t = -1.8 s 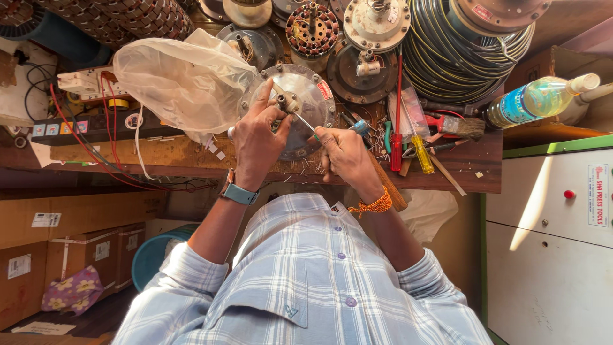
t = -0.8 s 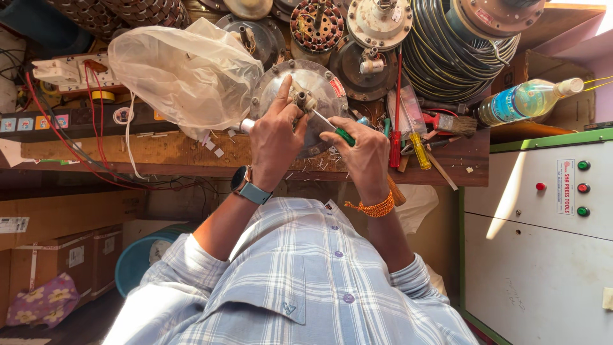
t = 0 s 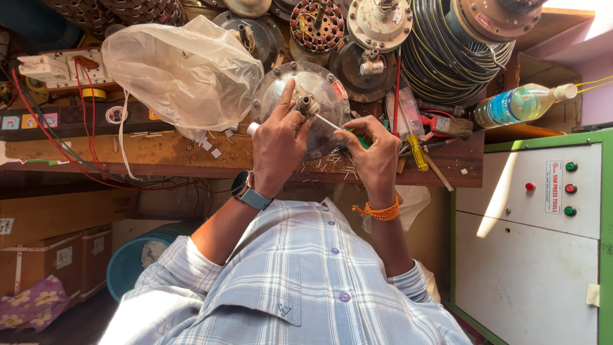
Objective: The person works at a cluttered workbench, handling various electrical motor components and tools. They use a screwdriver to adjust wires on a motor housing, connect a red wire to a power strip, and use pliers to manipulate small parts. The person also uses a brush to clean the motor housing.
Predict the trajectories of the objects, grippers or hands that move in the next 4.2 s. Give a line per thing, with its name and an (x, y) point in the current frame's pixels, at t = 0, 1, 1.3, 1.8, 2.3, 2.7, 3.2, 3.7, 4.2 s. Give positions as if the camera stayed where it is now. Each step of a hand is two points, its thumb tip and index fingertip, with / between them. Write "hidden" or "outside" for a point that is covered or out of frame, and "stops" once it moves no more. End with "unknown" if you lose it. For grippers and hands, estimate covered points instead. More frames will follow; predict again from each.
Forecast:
green-handled screwdriver: (345, 132) (332, 136) (328, 137) (326, 140) (333, 136) (331, 138) (330, 137) (338, 131) (334, 130)
silver cylindrical capacitor with white leads: (254, 129) (242, 121) (244, 117) (250, 119) stops
left hand: (307, 125)/(301, 124) (299, 121)/(294, 115) (298, 119)/(293, 114) (297, 123)/(291, 121) (301, 124)/(293, 122) (299, 118)/(298, 107) (302, 120)/(297, 116) (302, 119)/(296, 115) (302, 122)/(296, 120)
right hand: (337, 129)/(344, 122) (328, 139)/(332, 131) (326, 140)/(329, 131) (332, 131)/(320, 148) (322, 138)/(336, 132) (334, 129)/(334, 128) (332, 128)/(323, 129) (326, 132)/(330, 116) (334, 119)/(335, 131)

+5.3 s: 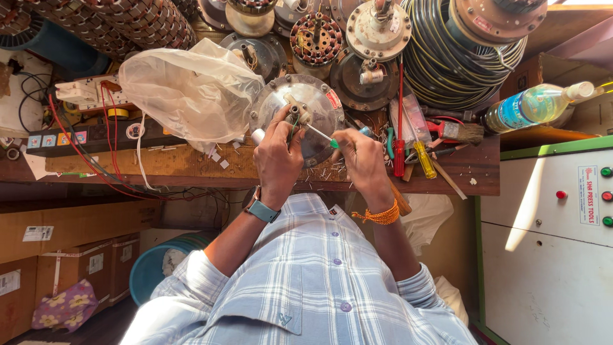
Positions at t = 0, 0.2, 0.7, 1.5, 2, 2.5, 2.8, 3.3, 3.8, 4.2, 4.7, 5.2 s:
green-handled screwdriver: (332, 143) (331, 145) (332, 147) (329, 145) (331, 142) (330, 144) (332, 143) (330, 144) (335, 142) (328, 149) (332, 142) (328, 158)
silver cylindrical capacitor with white leads: (259, 136) (258, 138) (256, 130) (254, 135) (255, 136) (256, 136) (257, 137) (260, 140) (269, 147) (277, 153) (287, 162) (285, 191)
left hand: (302, 131)/(294, 131) (302, 131)/(293, 131) (305, 144)/(291, 137) (302, 132)/(293, 117) (301, 132)/(291, 127) (302, 133)/(291, 136) (302, 133)/(294, 133) (305, 136)/(296, 134) (305, 139)/(298, 139) (304, 142)/(297, 143) (310, 149)/(308, 144) (287, 160)/(278, 135)
right hand: (330, 134)/(332, 137) (330, 136)/(333, 148) (328, 151)/(334, 143) (326, 144)/(326, 138) (330, 140)/(328, 137) (320, 145)/(333, 141) (323, 140)/(328, 135) (316, 148)/(329, 127) (322, 141)/(338, 136) (329, 135)/(327, 154) (320, 148)/(337, 140) (320, 153)/(317, 159)

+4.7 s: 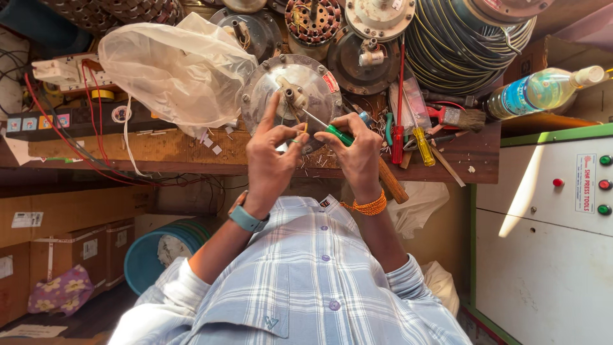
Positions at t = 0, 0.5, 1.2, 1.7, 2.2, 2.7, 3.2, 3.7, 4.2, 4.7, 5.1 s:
green-handled screwdriver: (329, 127) (325, 144) (326, 147) (348, 170) (387, 216) (374, 186) (370, 176) (367, 167) (343, 152) (318, 136) (318, 136)
silver cylindrical capacitor with white leads: (282, 148) (279, 179) (301, 182) (317, 185) (353, 225) (342, 184) (260, 139) (249, 137) stops
long red twin test wire: (84, 160) (84, 160) (84, 160) (84, 160) (84, 160) (84, 160) (84, 160) (84, 160) (84, 160) (94, 192) (106, 196)
left hand: (306, 134)/(303, 129) (281, 146)/(272, 120) (284, 145)/(258, 115) (296, 137)/(296, 131) (303, 119)/(303, 112) (224, 132)/(220, 137) (193, 155)/(195, 150) (167, 188)/(170, 187) (151, 182)/(133, 178) (164, 184)/(153, 179) (166, 179)/(163, 174)
right hand: (316, 133)/(334, 125) (315, 139)/(312, 145) (299, 153)/(308, 130) (332, 169)/(341, 146) (371, 209)/(380, 199) (365, 181)/(366, 172) (270, 156)/(259, 147) (364, 164)/(370, 153) (366, 197)/(361, 193) (381, 244)/(380, 240) (379, 250)/(378, 247)

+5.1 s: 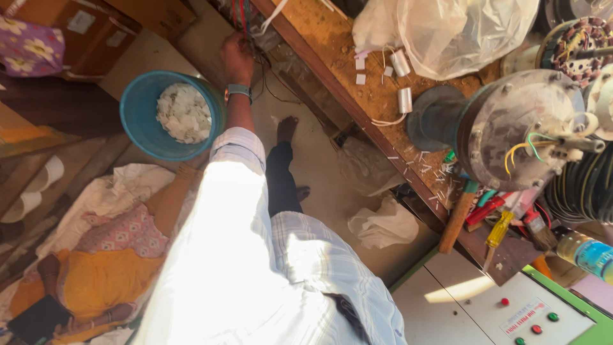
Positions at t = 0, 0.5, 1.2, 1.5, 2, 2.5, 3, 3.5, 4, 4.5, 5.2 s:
long red twin test wire: (242, 29) (282, 106) (364, 227) (367, 224) (339, 257) outside outside outside (432, 313) (393, 249) (497, 291)
left hand: (248, 40)/(250, 31) (288, 112)/(289, 105) (333, 101)/(348, 112) (290, 86)/(304, 95) (143, 24)/(163, 25) (270, 156)/(252, 130) (337, 193)/(349, 180) (382, 238)/(392, 233) (395, 197)/(399, 196) outside (407, 146)/(416, 148)
right hand: (369, 257)/(367, 252) (370, 240)/(367, 235) (357, 205)/(350, 173) (444, 170)/(440, 154) (441, 263)/(445, 254) (426, 246)/(412, 239) (375, 240)/(363, 246) (385, 247)/(377, 237) (425, 225)/(424, 221) (446, 292)/(443, 289) (477, 298)/(474, 288)

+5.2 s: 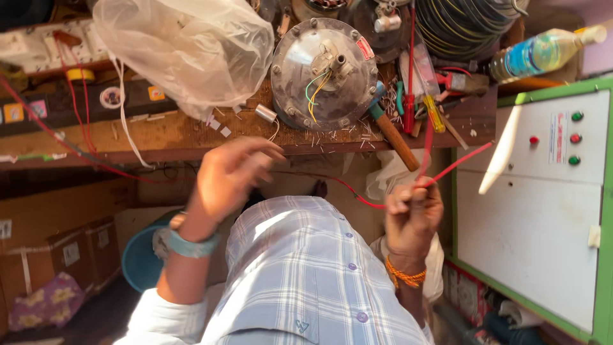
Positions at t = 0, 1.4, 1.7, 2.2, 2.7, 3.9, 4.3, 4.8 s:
long red twin test wire: (375, 204) (323, 190) (307, 193) (305, 193) (299, 192) (306, 184) (309, 183) (318, 174)
left hand: (259, 162)/(271, 153) (274, 137)/(290, 152) (259, 135)/(277, 146) (252, 136)/(272, 146) (252, 133)/(270, 142) (241, 126)/(257, 134) (239, 124)/(256, 132) (235, 124)/(251, 131)
right hand: (423, 196)/(419, 189) (377, 161)/(375, 156) (348, 166)/(346, 162) (338, 163)/(336, 159) (328, 161)/(326, 159) (342, 166)/(342, 162) (336, 183)/(339, 179) (366, 130)/(366, 124)

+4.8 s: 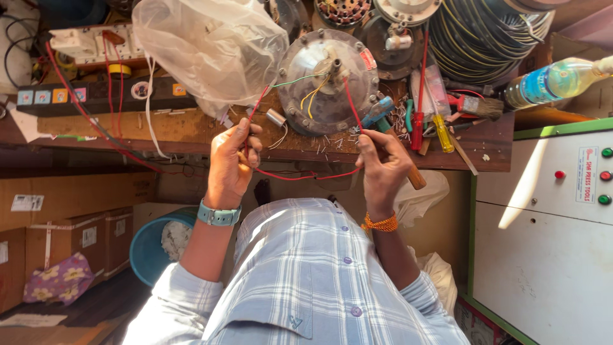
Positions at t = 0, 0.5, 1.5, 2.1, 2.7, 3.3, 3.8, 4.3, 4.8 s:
long red twin test wire: (313, 176) (314, 175) (306, 188) (296, 198) (303, 205) (294, 203) (287, 188) (289, 192) (290, 200)
left hand: (241, 120)/(256, 129) (240, 121)/(255, 130) (244, 123)/(259, 131) (233, 156)/(244, 165) (269, 176)/(274, 182) (269, 172)/(275, 179) (266, 171)/(273, 179) (261, 169)/(268, 177) (270, 173)/(277, 180)
right hand: (363, 137)/(365, 132) (354, 130)/(354, 127) (333, 160)/(333, 153) (344, 178)/(344, 173) (335, 177)/(337, 176) (311, 180)/(313, 179) (298, 172)/(301, 172) (297, 172)/(300, 173) (304, 176)/(307, 179)

